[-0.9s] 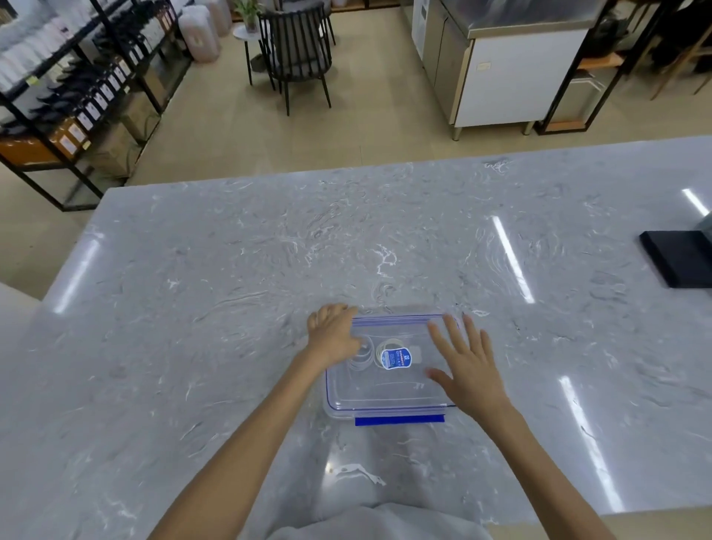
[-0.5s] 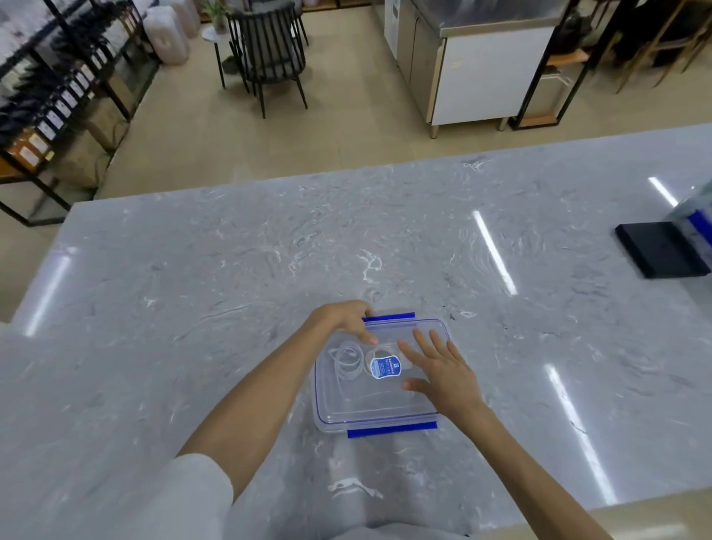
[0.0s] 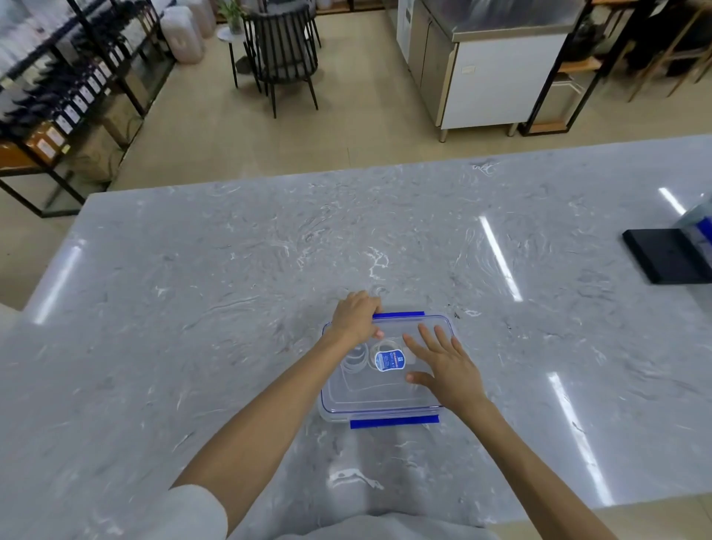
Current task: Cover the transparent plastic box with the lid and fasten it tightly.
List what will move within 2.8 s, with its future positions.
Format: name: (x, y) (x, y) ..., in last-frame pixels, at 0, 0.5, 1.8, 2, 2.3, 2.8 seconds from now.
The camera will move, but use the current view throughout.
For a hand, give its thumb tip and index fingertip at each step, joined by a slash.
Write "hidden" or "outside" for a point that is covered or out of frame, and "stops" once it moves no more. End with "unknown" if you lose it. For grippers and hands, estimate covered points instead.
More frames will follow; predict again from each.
transparent plastic box with blue-latched lid: (388, 367) (391, 366) (372, 318) (370, 313) (364, 277) (358, 243)
left hand: (381, 333)/(377, 312) (364, 443)/(374, 394) (324, 344)/(305, 327) (352, 353)/(334, 319) (361, 335)/(342, 295) (338, 297)/(338, 260)
right hand: (406, 372)/(407, 329) (416, 446)/(413, 391) (434, 299)/(413, 307) (390, 345)/(404, 315) (380, 320)/(391, 289) (370, 278)/(380, 253)

